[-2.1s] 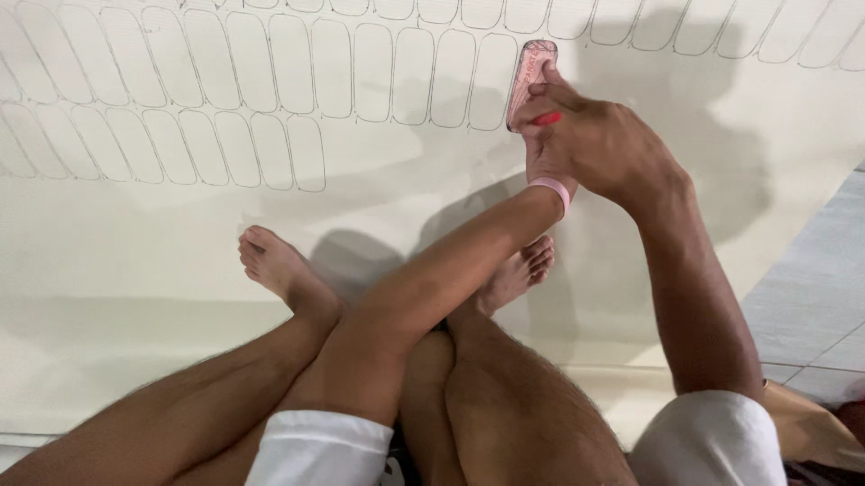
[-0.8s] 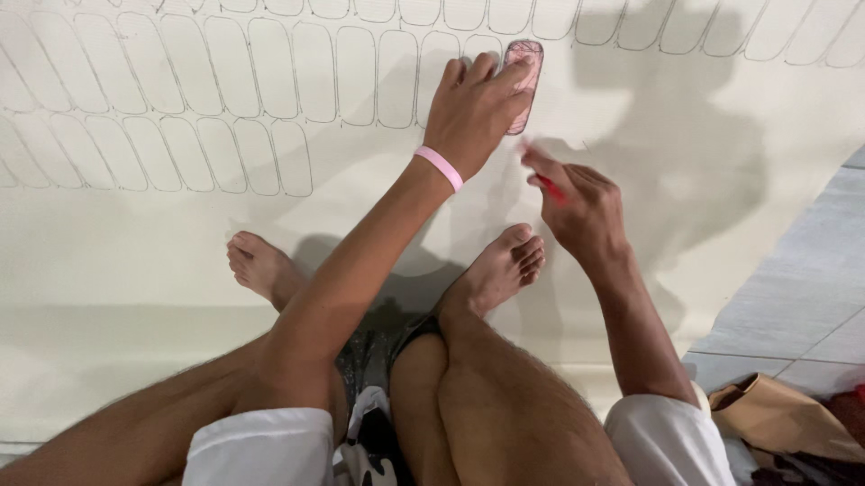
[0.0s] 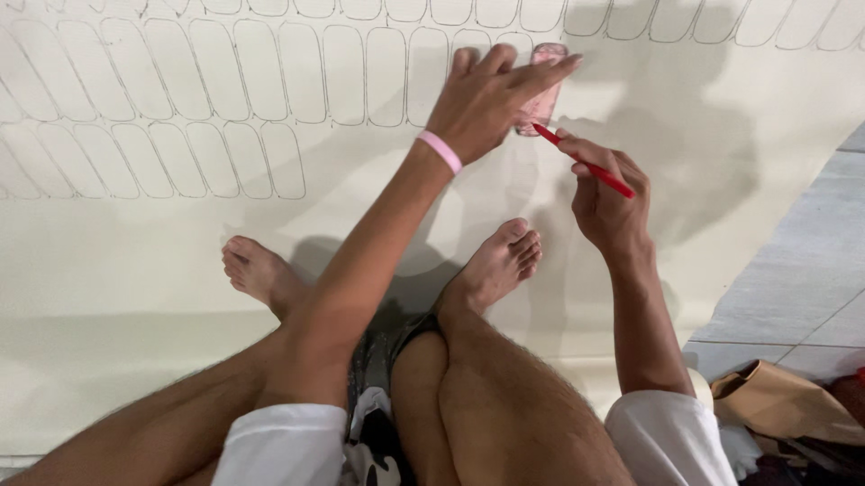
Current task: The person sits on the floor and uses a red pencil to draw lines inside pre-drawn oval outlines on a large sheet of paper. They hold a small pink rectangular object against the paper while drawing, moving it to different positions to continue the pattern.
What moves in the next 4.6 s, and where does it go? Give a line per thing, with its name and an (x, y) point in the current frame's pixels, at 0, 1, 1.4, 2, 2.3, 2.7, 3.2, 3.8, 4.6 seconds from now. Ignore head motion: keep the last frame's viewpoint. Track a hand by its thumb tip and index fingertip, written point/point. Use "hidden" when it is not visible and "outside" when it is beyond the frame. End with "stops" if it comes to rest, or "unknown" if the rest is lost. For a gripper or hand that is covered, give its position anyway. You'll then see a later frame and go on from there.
pink rounded rectangular template: (542, 90) (549, 63) (550, 80) (543, 83) (546, 68) (543, 88) (540, 87) (550, 95) (565, 96)
red pen: (582, 161) (674, 110) (556, 114) (590, 72) (614, 81) (557, 172) (569, 170) (615, 155) (649, 158)
left hand: (534, 115)/(576, 50) (546, 104)/(556, 76) (537, 110)/(564, 70) (539, 117)/(559, 91) (546, 107)/(547, 87) (521, 97)/(540, 76) (514, 100)/(547, 74) (538, 117)/(561, 79) (550, 135)/(577, 76)
right hand: (580, 153)/(572, 146) (670, 102)/(651, 89) (558, 136)/(545, 132) (590, 70)/(580, 64) (608, 81)/(597, 68) (552, 170)/(549, 158) (558, 170)/(556, 156) (615, 148)/(607, 143) (652, 149)/(641, 141)

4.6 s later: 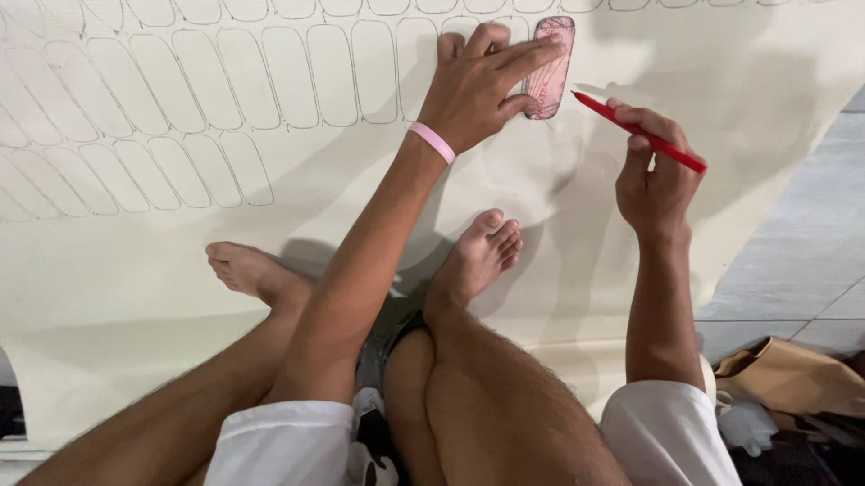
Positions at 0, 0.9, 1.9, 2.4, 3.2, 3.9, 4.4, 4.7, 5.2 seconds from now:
pink rounded rectangular template: (549, 69) (555, 61) (550, 67) (546, 68) (578, 71) (579, 66) (577, 68) (582, 46) (578, 71)
red pen: (639, 131) (565, 103) (569, 154) (621, 139) (653, 151) (587, 102) (627, 93) (652, 87) (593, 153)
left hand: (536, 113)/(558, 47) (544, 102)/(572, 58) (524, 77)/(549, 40) (531, 98)/(557, 61) (568, 104)/(594, 45) (569, 98)/(596, 57) (560, 98)/(601, 85) (578, 87)/(582, 74) (551, 72)/(575, 48)
right hand: (642, 121)/(630, 113) (564, 117)/(555, 115) (574, 154)/(560, 142) (613, 128)/(609, 123) (655, 142)/(640, 135) (594, 116)/(589, 115) unknown

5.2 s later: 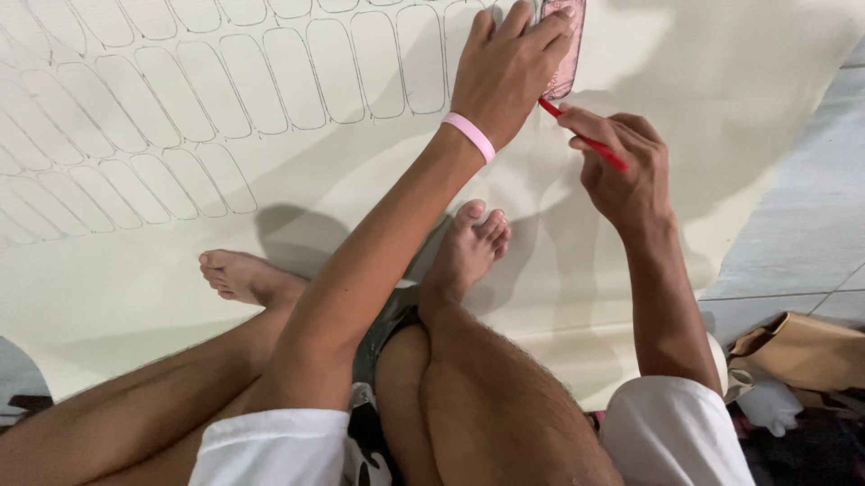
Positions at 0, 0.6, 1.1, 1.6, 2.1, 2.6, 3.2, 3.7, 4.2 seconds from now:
pink rounded rectangular template: (562, 49) (597, 45) (595, 43) (594, 42) (600, 37) (596, 41) (590, 44) (611, 49) (621, 46)
red pen: (582, 134) (655, 142) (654, 144) (668, 130) (613, 71) outside (610, 134) (682, 129) (699, 143)
left hand: (535, 52)/(557, 25) (575, 79)/(591, 46) (577, 83)/(598, 33) (571, 75)/(597, 21) (585, 71)/(610, 28) (583, 69)/(615, 40) (563, 60)/(591, 28) (589, 76)/(624, 28) (608, 84)/(633, 22)
right hand: (594, 131)/(573, 120) (651, 129)/(638, 120) (655, 132)/(640, 126) (672, 118)/(659, 109) (632, 85)/(624, 96) outside (609, 134)/(598, 119) (684, 118)/(670, 109) (702, 138)/(690, 123)

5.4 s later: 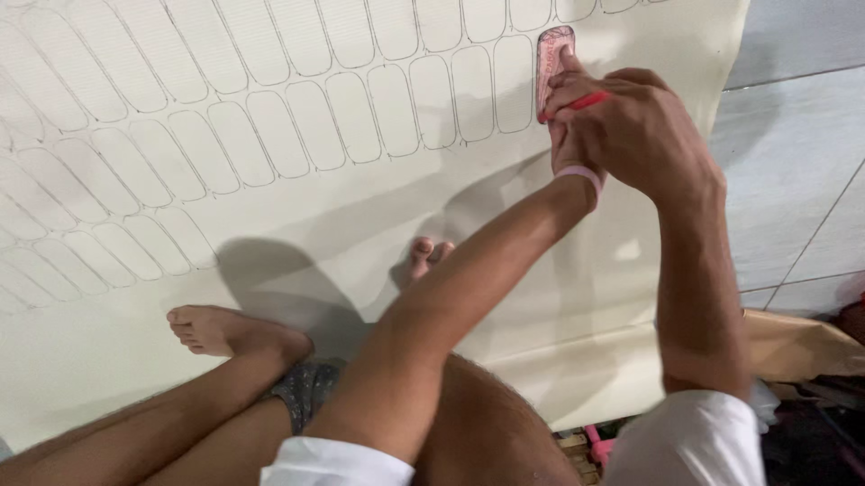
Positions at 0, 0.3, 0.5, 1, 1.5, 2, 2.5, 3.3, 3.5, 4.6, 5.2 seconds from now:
pink rounded rectangular template: (553, 72) (555, 72) (554, 72) (555, 71) (552, 58) (552, 74) (604, 73) (600, 72) (600, 72) (587, 57) (570, 63)
red pen: (578, 104) (577, 94) (606, 33) (570, 88) (628, 66) (586, 153) (627, 187) (639, 188) (625, 106) (592, 74) (579, 88)
left hand: (552, 99)/(573, 61) (552, 102)/(570, 77) (546, 97)/(564, 77) (551, 106)/(564, 85) (557, 93)/(570, 66) (535, 86)/(553, 64) (608, 83)/(620, 58) (579, 111)/(573, 100) (520, 31)/(511, 25) (512, 81)/(545, 48) (531, 100)/(530, 65)
right hand: (588, 119)/(572, 123) (581, 103)/(563, 102) (603, 45)/(593, 51) (571, 95)/(561, 91) (624, 67)/(610, 61) (588, 145)/(573, 134) (628, 181)/(621, 163) (617, 197)/(638, 174) (603, 120)/(620, 89) (566, 100)/(585, 46) (554, 114)/(571, 63)

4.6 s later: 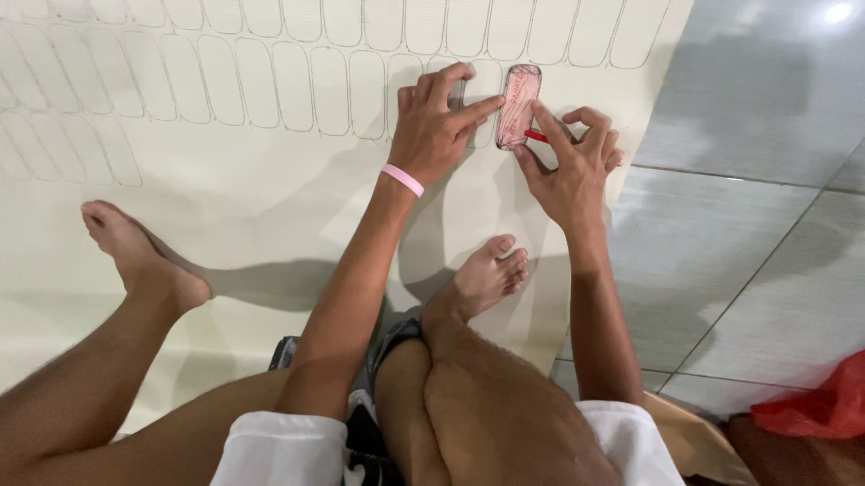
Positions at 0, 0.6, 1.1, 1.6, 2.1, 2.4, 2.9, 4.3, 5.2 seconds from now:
pink rounded rectangular template: (518, 107) (508, 111) (511, 110) (513, 108) (510, 100) (515, 108) (510, 111) (540, 115) (541, 113)
red pen: (539, 136) (529, 148) (534, 144) (525, 136) (554, 93) (545, 154) (546, 179) (606, 176) (618, 114)
left hand: (470, 123)/(500, 100) (486, 145)/(489, 114) (508, 143)/(523, 101) (504, 147)/(519, 119) (528, 143)/(529, 115) (512, 137)/(514, 134) (492, 133)/(512, 125) (529, 151)/(548, 96) (537, 141)/(558, 112)
right hand: (516, 154)/(535, 110) (506, 165)/(525, 123) (551, 151)/(536, 147) (530, 137)/(512, 130) (562, 97)/(549, 89) (547, 158)/(537, 135) (549, 179)/(532, 166) (606, 169)/(594, 163) (604, 122)/(586, 126)

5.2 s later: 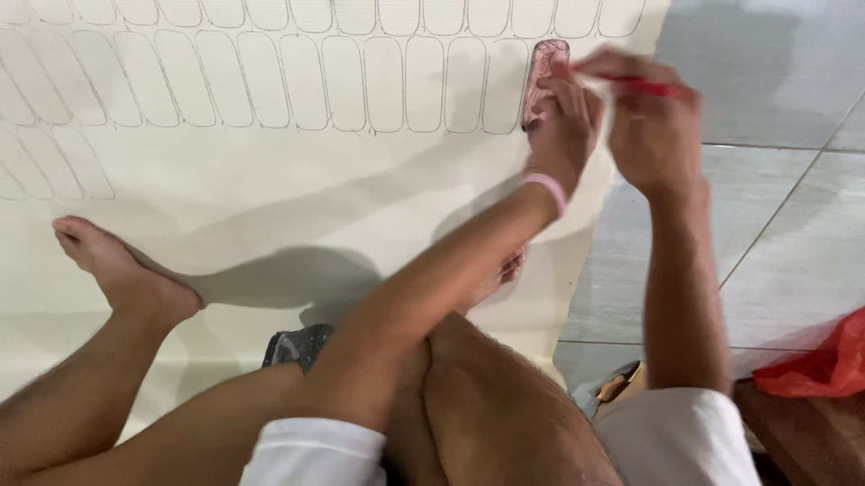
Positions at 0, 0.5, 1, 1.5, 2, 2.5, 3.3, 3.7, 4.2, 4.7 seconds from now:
pink rounded rectangular template: (543, 84) (544, 83) (540, 81) (540, 91) (536, 90) (570, 93) (570, 92) (569, 52) (573, 86) (568, 87)
red pen: (629, 82) (552, 108) (588, 64) (571, 168) (595, 148) (632, 166) (636, 160) (688, 98) (574, 116) (641, 69)
left hand: (539, 110)/(561, 76) (533, 115)/(559, 82) (551, 114)/(555, 92) (513, 101)/(538, 72) (516, 114)/(542, 76) (556, 128)/(586, 66) (559, 129)/(585, 65) (557, 96)/(575, 66) (556, 115)/(579, 82) (566, 115)/(583, 93)
right hand: (613, 92)/(592, 96) (560, 110)/(540, 106) (602, 63)/(585, 60) (570, 171)/(555, 154) (598, 148)/(588, 139) (633, 159)/(621, 151) (637, 152)/(626, 145) (693, 96)/(665, 83) (580, 121)/(564, 122) (651, 76)/(628, 70)

